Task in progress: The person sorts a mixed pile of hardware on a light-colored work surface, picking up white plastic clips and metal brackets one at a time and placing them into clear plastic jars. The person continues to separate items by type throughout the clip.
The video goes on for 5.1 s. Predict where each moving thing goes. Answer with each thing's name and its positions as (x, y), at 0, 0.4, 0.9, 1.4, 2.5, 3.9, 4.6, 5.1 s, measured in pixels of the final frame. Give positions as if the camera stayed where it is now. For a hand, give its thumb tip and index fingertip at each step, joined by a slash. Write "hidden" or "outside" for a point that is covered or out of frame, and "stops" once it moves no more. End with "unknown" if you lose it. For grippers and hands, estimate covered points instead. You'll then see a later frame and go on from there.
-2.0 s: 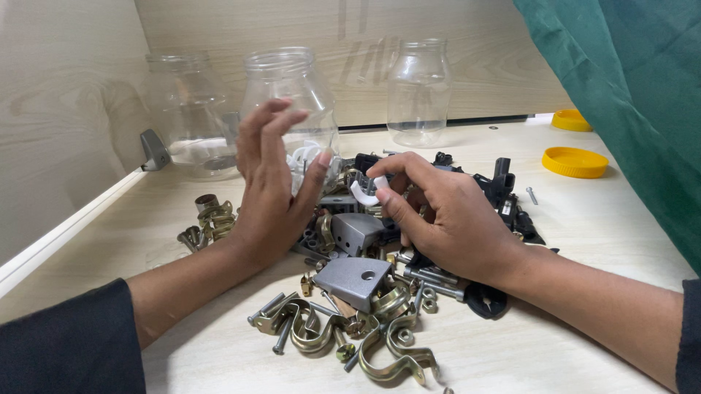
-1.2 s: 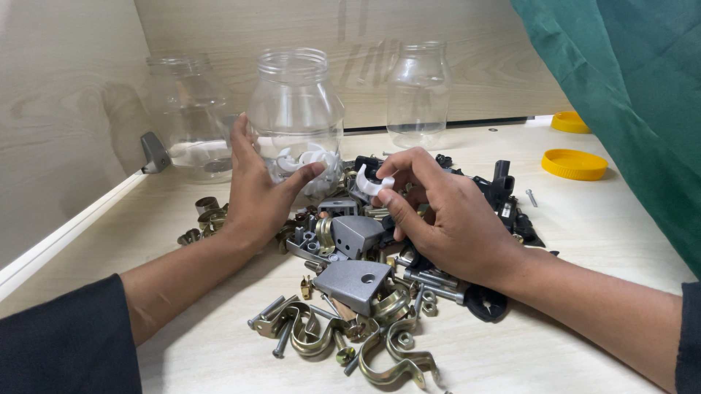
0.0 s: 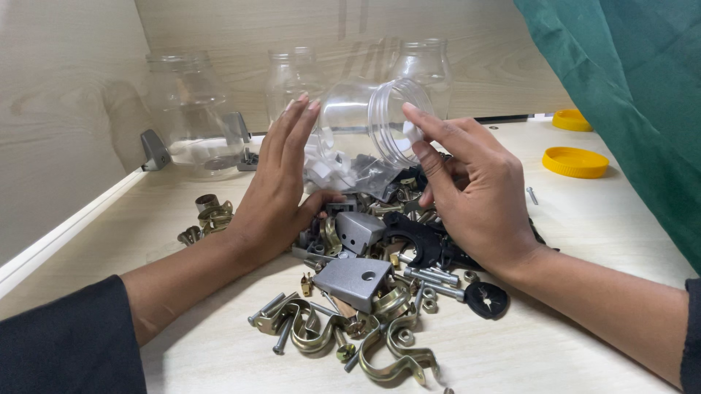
white plastic clip: (414, 134) (355, 172) hidden hidden hidden hidden hidden hidden
clear plastic jar with white clips: (356, 137) (357, 135) (334, 121) (287, 124) (253, 126) (275, 133) stops
left hand: (334, 196)/(316, 106) (333, 197)/(313, 106) (329, 187)/(281, 99) (313, 161)/(239, 117) (283, 153)/(198, 124) (304, 157)/(239, 94) (374, 242)/(372, 201) (366, 216)/(375, 197)
right hand: (412, 152)/(403, 110) (413, 154)/(403, 137) (413, 165)/(397, 133) (415, 176)/(395, 172) (407, 184)/(393, 180) (395, 211)/(385, 202) (380, 255)/(368, 217) (387, 229)/(382, 208)

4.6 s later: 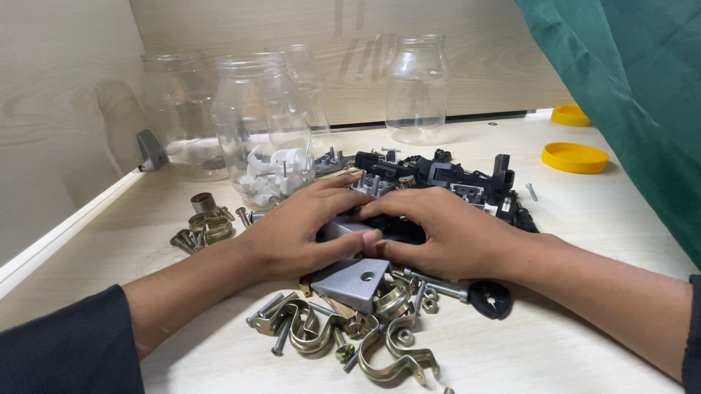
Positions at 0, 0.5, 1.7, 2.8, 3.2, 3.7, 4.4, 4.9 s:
large clear plastic jar: (186, 116) (186, 116) (183, 114) (148, 83) (109, 55) (205, 47) (342, 87) (360, 86)
left hand: (369, 239)/(367, 199) (361, 213)/(370, 194) (213, 139)/(144, 120) (212, 126)/(121, 125) (186, 110)/(73, 101) (254, 114)/(139, 67) (293, 131)/(282, 98) (306, 149)/(209, 81)
right hand: (375, 252)/(363, 214) (382, 226)/(377, 205) (383, 211)/(379, 197) (386, 215)/(378, 199) (386, 211)/(377, 193) (381, 203)/(377, 175) (361, 176)/(400, 101) (369, 162)/(406, 110)

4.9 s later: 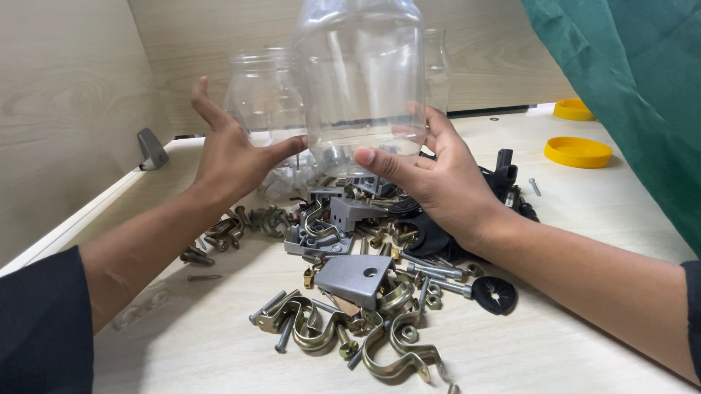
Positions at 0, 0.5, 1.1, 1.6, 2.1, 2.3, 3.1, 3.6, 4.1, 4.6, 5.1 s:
clear plastic jar with white clips: (269, 124) (188, 104) (204, 113) (209, 111) stops
large clear plastic jar: (359, 83) (360, 86) (350, 89) (346, 91) (339, 85) (335, 88) (267, 115) (265, 126) stops
brass pipe clamp: (314, 221) (314, 221) (314, 221) (314, 221) (314, 221) (314, 221) (314, 221) (314, 221) (324, 210) (334, 198) (333, 210)
left hand: (306, 148)/(208, 80) (222, 116)/(127, 75) (229, 127)/(140, 100) (219, 113)/(150, 97) (267, 94)/(305, 102) (296, 118)/(303, 93) (287, 159)/(225, 133) (285, 164)/(205, 114) (327, 211)/(331, 189) (335, 219)/(342, 182) (319, 210)/(336, 183)
right hand: (369, 161)/(407, 108) (364, 156)/(412, 107) (357, 158)/(407, 109) (356, 160)/(403, 113) (355, 154)/(390, 112) (358, 156)/(388, 113) (385, 172)/(378, 152) (369, 197)/(360, 182) (370, 260)/(344, 248) (362, 213)/(354, 202) (342, 253)/(345, 202)

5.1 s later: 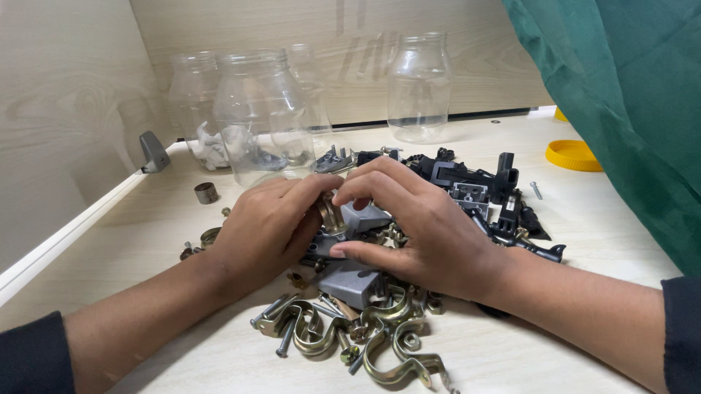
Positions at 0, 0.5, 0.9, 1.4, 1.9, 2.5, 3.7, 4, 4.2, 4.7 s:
brass pipe clamp: (331, 213) (332, 206) (348, 181) (352, 188) (337, 201) (346, 196) (340, 197) (340, 202) (338, 198) (344, 184)
left hand: (317, 213)/(334, 186) (345, 231)/(342, 182) (342, 215)/(348, 152) (340, 209)/(341, 184) (357, 249)/(340, 189) (336, 224)/(342, 157) (335, 226)/(343, 179) (330, 220)/(342, 177) (332, 217)/(344, 168) (328, 207)/(328, 170)
right hand: (339, 256)/(342, 206) (347, 219)/(348, 205) (364, 186)/(374, 177) (356, 201)/(355, 180) (347, 217)/(359, 193) (347, 233)/(364, 211) (342, 247)/(345, 172) (349, 236)/(338, 173) (350, 221)/(349, 181) (363, 193)/(373, 181)

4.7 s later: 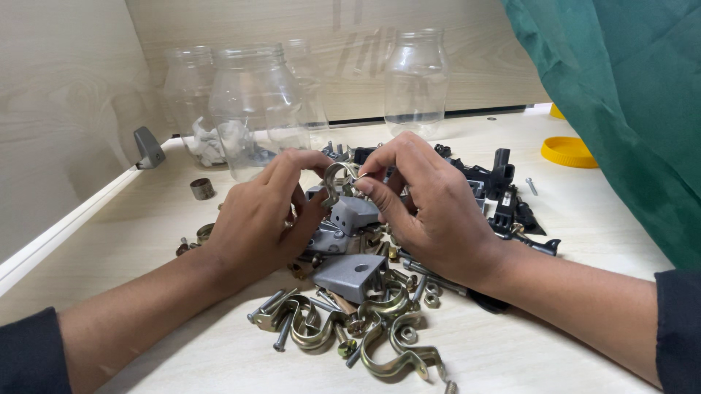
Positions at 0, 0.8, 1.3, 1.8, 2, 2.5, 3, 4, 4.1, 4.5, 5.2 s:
large clear plastic jar: (260, 118) (260, 118) (258, 120) (263, 116) (285, 108) (326, 131) (338, 128) (250, 121) (244, 122) stops
brass pipe clamp: (341, 178) (333, 186) (332, 191) (332, 189) (338, 176) (392, 116) (381, 155) (279, 181) (250, 183) stops
left hand: (324, 202)/(325, 164) (320, 178)/(309, 138) (282, 154)/(195, 123) (286, 165)/(208, 120) (294, 177)/(224, 106) (298, 186)/(265, 100) (307, 191)/(276, 98) (277, 157)/(199, 111) (279, 157)/(218, 101) (312, 204)/(270, 174) (304, 252)/(279, 227)
right hand: (360, 187)/(370, 176) (359, 203)/(354, 192) (351, 208)/(351, 185) (353, 204)/(358, 188) (359, 193)/(366, 178) (406, 142)/(422, 133) (399, 158)/(377, 144) (376, 179)/(377, 117) (378, 181)/(375, 123) (372, 185)/(366, 142) (371, 186)/(363, 149)

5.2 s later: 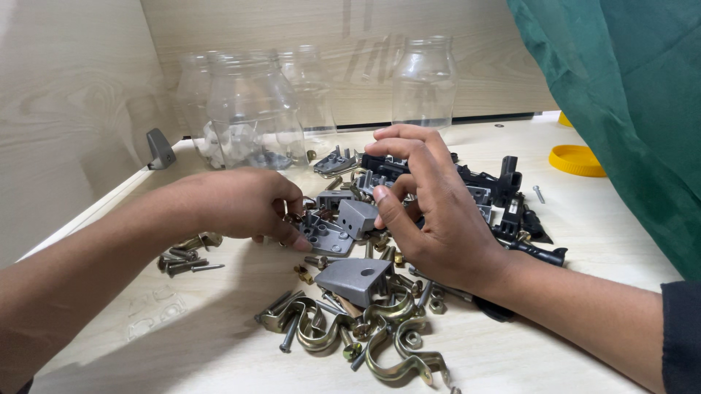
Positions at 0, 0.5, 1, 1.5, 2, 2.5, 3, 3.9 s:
brass pipe clamp: (287, 219) (292, 196) (352, 185) (344, 184) (347, 178) (360, 178) (366, 186) (359, 164)
left hand: (312, 254)/(288, 230) (317, 221)/(287, 205) (357, 172)/(359, 185) (347, 152)/(345, 173) (337, 152)/(342, 179) (344, 172)/(351, 170) (373, 208)/(358, 161) (356, 178)/(354, 154)
right hand: (379, 190)/(371, 153) (375, 193)/(366, 157) (364, 209)/(356, 166) (359, 210)/(359, 191) (373, 194)/(359, 166) (383, 180)/(374, 170) (384, 172)/(378, 165) (376, 184)/(381, 177)

